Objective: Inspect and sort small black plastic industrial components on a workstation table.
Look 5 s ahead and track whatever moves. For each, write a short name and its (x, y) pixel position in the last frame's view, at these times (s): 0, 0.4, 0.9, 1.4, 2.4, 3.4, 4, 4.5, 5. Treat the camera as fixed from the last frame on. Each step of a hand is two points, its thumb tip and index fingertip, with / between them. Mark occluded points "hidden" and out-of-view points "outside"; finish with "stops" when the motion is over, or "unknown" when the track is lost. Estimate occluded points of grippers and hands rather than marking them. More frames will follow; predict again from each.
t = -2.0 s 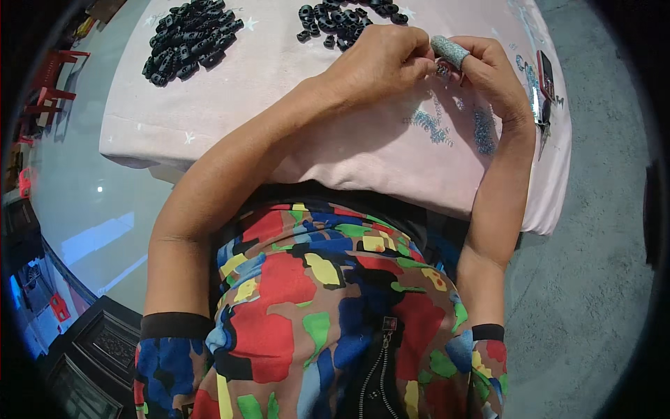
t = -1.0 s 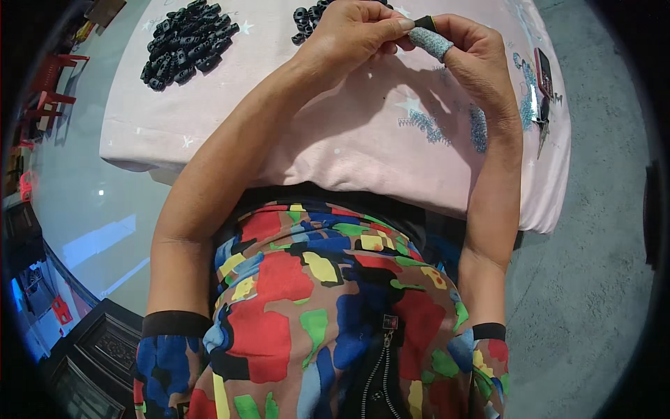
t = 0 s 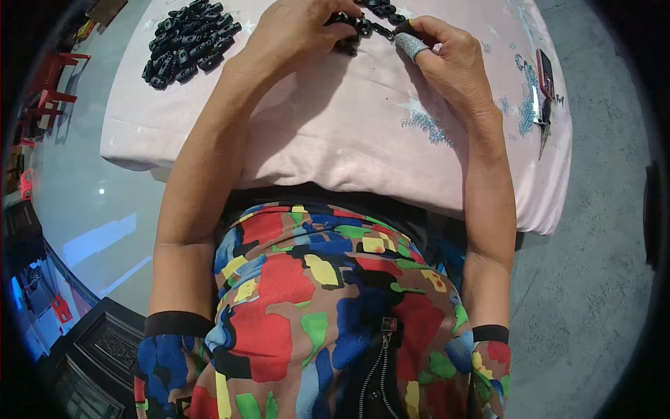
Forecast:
black plastic cord lock body: hidden hidden (366, 19) (367, 34) (352, 26) (359, 32) (361, 35) (363, 39) (364, 46)
small black plastic plunger: hidden hidden hidden hidden hidden (370, 31) (375, 32) (376, 35) (376, 44)
left hand: (349, 25)/(356, 12) (367, 28)/(365, 14) (370, 24)/(366, 13) (352, 32)/(365, 29) (336, 25)/(354, 24) (349, 37)/(367, 30) (351, 38)/(364, 28) (356, 47)/(366, 37) (361, 52)/(367, 41)
right hand: (412, 44)/(404, 32) (417, 46)/(410, 28) (420, 45)/(411, 26) (405, 45)/(399, 20) (421, 35)/(414, 14) (379, 41)/(371, 23) (391, 38)/(379, 18) (394, 43)/(383, 23) (398, 50)/(385, 35)

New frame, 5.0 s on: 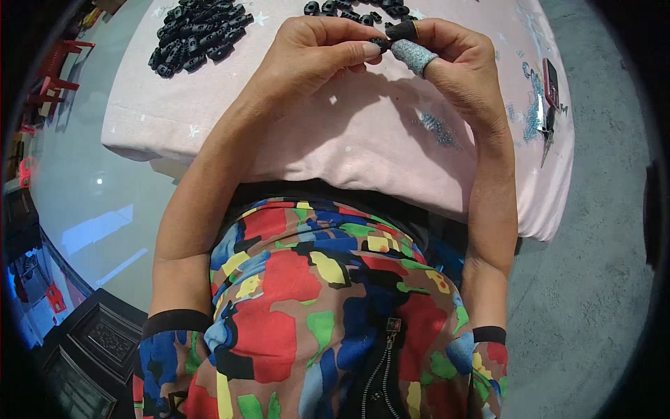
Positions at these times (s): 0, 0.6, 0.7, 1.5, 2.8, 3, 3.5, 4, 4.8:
black plastic cord lock body: (378, 45) (374, 51) (374, 51) (376, 38) (383, 28) (386, 27) (387, 36) (390, 31) hidden
left hand: (374, 51)/(380, 40) (367, 56)/(373, 47) (367, 56)/(372, 46) (373, 40)/(380, 40) (368, 25)/(381, 29) (372, 26)/(388, 32) (379, 40)/(388, 39) (387, 35)/(395, 46) (245, 19)/(244, 7)
right hand: (410, 52)/(398, 36) (399, 59)/(388, 45) (399, 59)/(388, 45) (400, 41)/(397, 42) (375, 44)/(389, 8) (390, 45)/(391, 9) (390, 48)/(389, 17) (392, 47)/(391, 16) (407, 47)/(394, 33)

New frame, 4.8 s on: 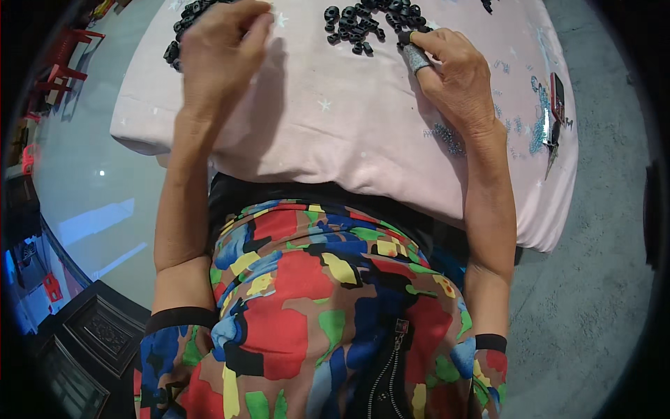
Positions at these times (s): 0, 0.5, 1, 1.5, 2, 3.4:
left hand: (267, 19)/(266, 7) (420, 94)/(426, 83) (454, 99)/(451, 88) (464, 84)/(454, 74) (460, 69)/(454, 62) (362, 60)/(359, 49)
right hand: (422, 57)/(411, 43) (476, 64)/(464, 41) (480, 60)/(470, 41) (478, 68)/(463, 65) (479, 75)/(461, 56) (446, 114)/(430, 104)

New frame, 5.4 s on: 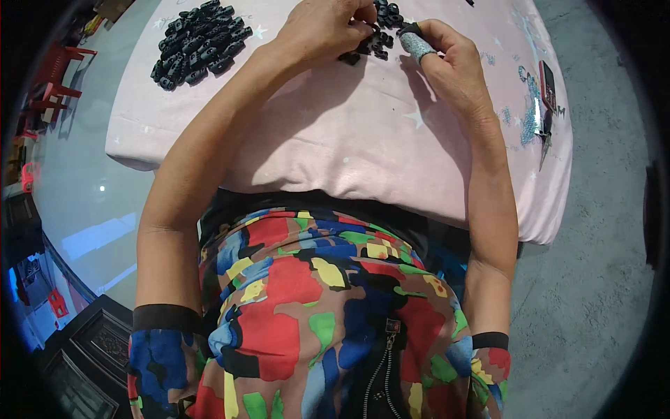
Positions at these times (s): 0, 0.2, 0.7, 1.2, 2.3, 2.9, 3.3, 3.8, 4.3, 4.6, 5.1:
black plastic cord lock body: hidden hidden (377, 20) (375, 29) (384, 38) (373, 25) (371, 27) (376, 32) (378, 32) (378, 35) (382, 41)
left hand: (366, 26)/(369, 19) (370, 30)/(373, 22) (375, 21)/(385, 9) (377, 30)/(387, 22) (377, 38)/(382, 34) (371, 27)/(379, 19) (368, 28)/(376, 22) (379, 33)/(384, 28) (375, 32)/(381, 28) (373, 36)/(379, 32) (375, 39)/(383, 37)
right hand: (418, 46)/(407, 41) (418, 45)/(408, 39) (423, 41)/(413, 29) (413, 37)/(407, 20) (415, 46)/(402, 24) (399, 52)/(394, 35) (406, 51)/(400, 33) (402, 53)/(384, 31) (412, 44)/(401, 30) (411, 41)/(402, 28) (413, 48)/(397, 31)

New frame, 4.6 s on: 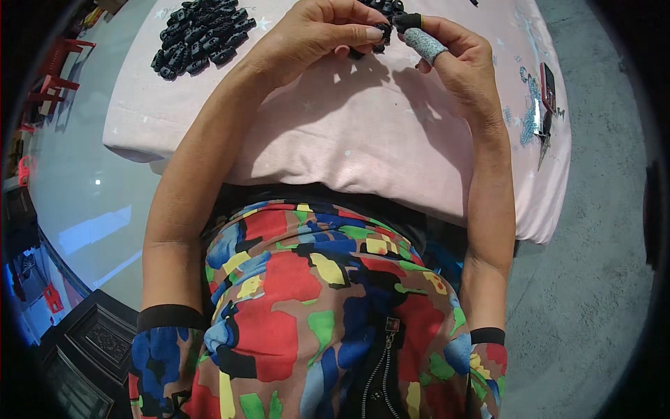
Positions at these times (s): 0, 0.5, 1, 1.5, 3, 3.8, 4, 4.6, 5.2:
black plastic cord lock body: (383, 30) (387, 37) (388, 34) (388, 38) (382, 47) (386, 48) (381, 44) (385, 52) (389, 42)
left hand: (378, 31)/(384, 28) (379, 34)/(387, 33) (379, 31)/(388, 33) (383, 33)/(390, 36) (378, 47)/(382, 49) (381, 46)/(385, 47) (381, 37)/(384, 36) (381, 48)/(384, 48) (371, 43)/(366, 41)
right hand: (415, 38)/(406, 25) (417, 44)/(402, 27) (425, 42)/(408, 25) (422, 45)/(404, 29) (401, 49)/(394, 55) (403, 49)/(402, 55) (396, 39)/(391, 45) (400, 55)/(397, 58) (406, 42)/(402, 43)

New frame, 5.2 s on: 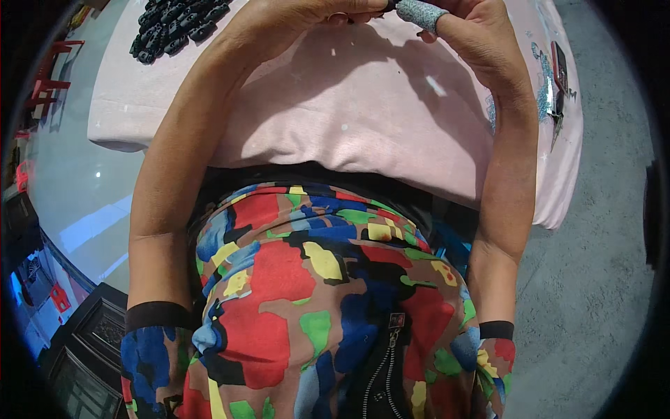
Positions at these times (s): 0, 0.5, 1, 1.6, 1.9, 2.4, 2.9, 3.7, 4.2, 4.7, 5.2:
black plastic cord lock body: (389, 5) (383, 4) hidden hidden hidden outside outside hidden hidden hidden hidden
left hand: (368, 6)/(363, 6) (373, 2)/(366, 6) outside outside outside/(396, 3) outside/(398, 8) outside/(407, 10) outside outside (349, 29)/outside (406, 81)/(438, 74)
right hand: (408, 5)/(404, 6) (406, 4)/(399, 7) outside/(400, 5) (394, 6)/outside outside (402, 6)/outside (409, 7)/outside (396, 20)/outside (429, 7)/outside (487, 31)/(482, 22) (478, 39)/(468, 29)

